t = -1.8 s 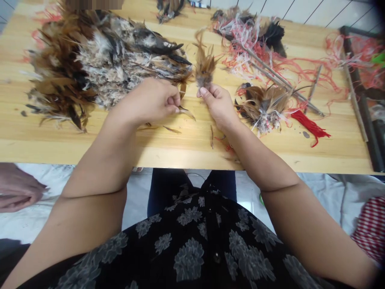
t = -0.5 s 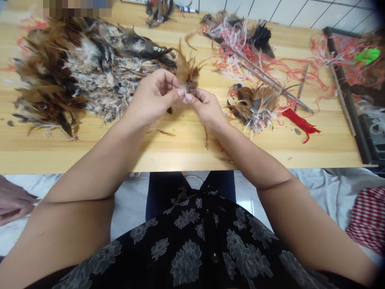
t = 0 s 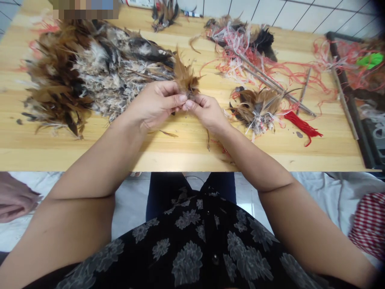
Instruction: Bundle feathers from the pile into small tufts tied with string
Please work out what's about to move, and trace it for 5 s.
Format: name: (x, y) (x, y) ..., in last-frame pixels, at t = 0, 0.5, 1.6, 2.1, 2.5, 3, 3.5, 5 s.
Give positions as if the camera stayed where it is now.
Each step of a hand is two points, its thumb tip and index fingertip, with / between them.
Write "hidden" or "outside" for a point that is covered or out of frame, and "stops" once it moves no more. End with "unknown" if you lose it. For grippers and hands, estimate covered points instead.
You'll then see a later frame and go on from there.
brown feather tuft: (185, 79) (171, 71) (182, 75) (194, 71) (198, 66) (211, 61) (201, 66) (191, 75)
black feather: hidden hidden hidden (171, 104) (171, 108) (185, 116) stops
left hand: (191, 100)/(183, 102) (185, 86)/(178, 93) (197, 93)/(180, 99) (162, 85)/(168, 84) (166, 105)/(174, 105) (158, 82)/(158, 81) (169, 89)/(170, 86) (189, 79)/(171, 82)
right hand: (173, 99)/(182, 108) (174, 99)/(181, 108) (175, 100)/(183, 105) (187, 89)/(189, 103) (193, 81)/(190, 99) (202, 76)/(198, 93) (191, 83)/(193, 97) (177, 91)/(183, 100)

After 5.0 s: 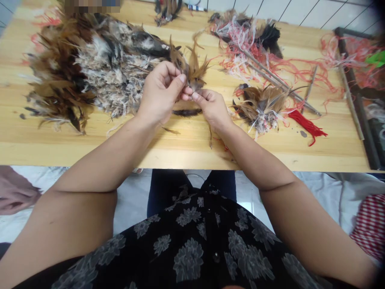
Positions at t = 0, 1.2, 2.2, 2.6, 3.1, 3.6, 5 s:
brown feather tuft: (194, 71) (192, 69) (185, 70) (198, 65) (204, 62) hidden (180, 72)
black feather: (187, 112) (187, 112) (187, 112) (187, 112) (189, 100) (177, 84) hidden
left hand: (193, 75)/(174, 78) (198, 92)/(182, 91) (198, 91)/(185, 94) (188, 100)/(182, 94) (180, 103)/(175, 100) (202, 90)/(185, 87) (197, 96)/(187, 92)
right hand: (180, 87)/(186, 97) (183, 87)/(187, 98) (181, 91)/(183, 104) (190, 83)/(193, 99) (199, 77)/(198, 97) unknown

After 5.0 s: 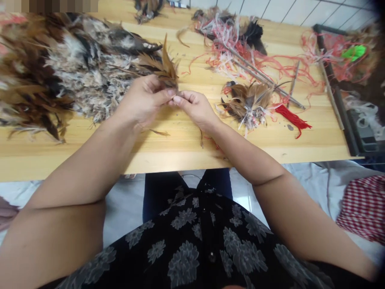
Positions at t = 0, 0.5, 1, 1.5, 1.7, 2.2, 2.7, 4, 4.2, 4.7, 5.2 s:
brown feather tuft: (164, 71) (165, 70) (184, 64) (198, 56) (192, 57) (190, 58) (190, 59) (179, 65) (177, 67) (186, 59) (188, 59)
black feather: hidden hidden (183, 70) (198, 60) (191, 61) (188, 62) (186, 60) (174, 66) (171, 66) (181, 57) (185, 56)
gray-brown downy feather: hidden hidden hidden hidden hidden (155, 66) (176, 97) (173, 82) hidden hidden hidden
left hand: (183, 95)/(173, 91) (187, 100)/(177, 93) (126, 61)/(123, 49) (163, 80)/(158, 80) (160, 77)/(153, 83) (156, 57)/(146, 64) (172, 84)/(159, 75) (182, 81)/(171, 86) (183, 81)/(175, 87) (145, 73)/(145, 68) (165, 96)/(161, 95)
right hand: (160, 93)/(169, 105) (161, 91)/(173, 103) (180, 83)/(184, 96) (187, 71)/(192, 89) (188, 77)/(193, 91) (185, 78)/(189, 93) (185, 74)/(187, 94) (174, 82)/(178, 97) (172, 85)/(177, 98) (182, 79)/(183, 93) (183, 78)/(185, 94)

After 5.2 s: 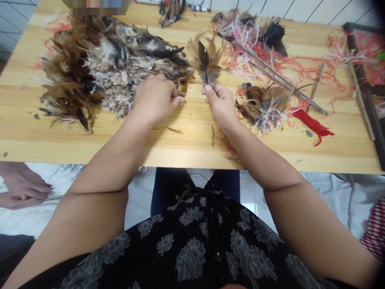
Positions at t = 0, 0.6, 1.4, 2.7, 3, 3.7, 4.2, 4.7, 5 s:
brown feather tuft: (206, 61) (201, 64) (197, 70) (207, 60) (208, 60) (202, 65) (194, 70) (197, 70) (199, 67)
black feather: (203, 59) (198, 62) (191, 67) (205, 57) (205, 58) (199, 61) (191, 68) (194, 67) (199, 62)
left hand: (181, 96)/(177, 95) (190, 77)/(182, 82) (199, 77)/(189, 89) (169, 78)/(167, 79) (167, 95)/(165, 94) (180, 90)/(172, 87) (197, 88)/(184, 89) (200, 86)/(178, 87) (196, 88)/(180, 86)
right hand: (199, 80)/(199, 95) (195, 81)/(198, 97) (189, 83)/(194, 98) (201, 80)/(201, 94) (202, 81)/(201, 94) (197, 83)/(198, 96) (189, 86)/(194, 100) (185, 85)/(192, 98) (190, 82)/(194, 98)

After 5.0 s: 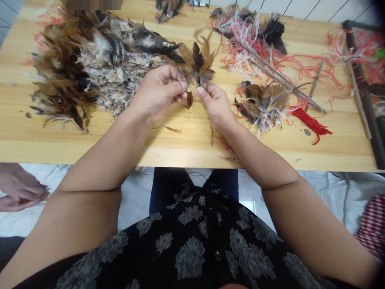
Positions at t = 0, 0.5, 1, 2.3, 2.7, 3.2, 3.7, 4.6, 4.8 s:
brown feather tuft: (198, 64) (195, 70) (191, 72) (193, 66) (206, 59) (203, 61) (194, 67) stops
black feather: (197, 59) (194, 69) (190, 72) (200, 66) (208, 52) (204, 55) (193, 61) (194, 67) (194, 68)
left hand: (195, 86)/(178, 84) (199, 93)/(183, 86) (200, 93)/(189, 96) (185, 77)/(173, 70) (167, 96)/(167, 98) (182, 95)/(177, 95) (204, 80)/(185, 85) (204, 90)/(188, 93) (203, 88)/(188, 93)
right hand: (189, 80)/(192, 96) (182, 87)/(192, 98) (179, 90)/(191, 102) (189, 81)/(191, 97) (199, 77)/(198, 93) (196, 80)/(195, 94) (188, 81)/(191, 96) (179, 87)/(192, 101) (181, 88)/(193, 101)

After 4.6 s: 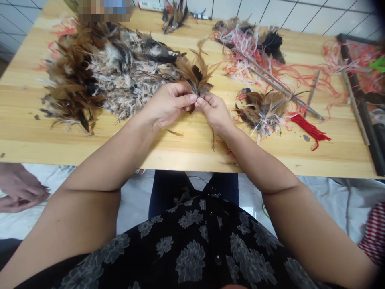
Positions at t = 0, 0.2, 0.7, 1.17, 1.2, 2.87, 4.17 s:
brown feather tuft: (196, 75) (195, 75) (198, 76) (217, 64) (216, 64) (206, 71) (194, 79)
black feather: (197, 75) (197, 76) (201, 77) (219, 59) (219, 59) (207, 67) (198, 76)
left hand: (206, 96)/(191, 99) (205, 95)/(191, 99) (193, 85)/(181, 84) (164, 81)/(162, 83) (165, 84)/(165, 86) unknown
right hand: (183, 93)/(194, 106) (184, 94)/(195, 106) (193, 93)/(198, 104) (208, 82)/(210, 96) (208, 82)/(210, 96) (194, 84)/(200, 100) (183, 93)/(193, 107)

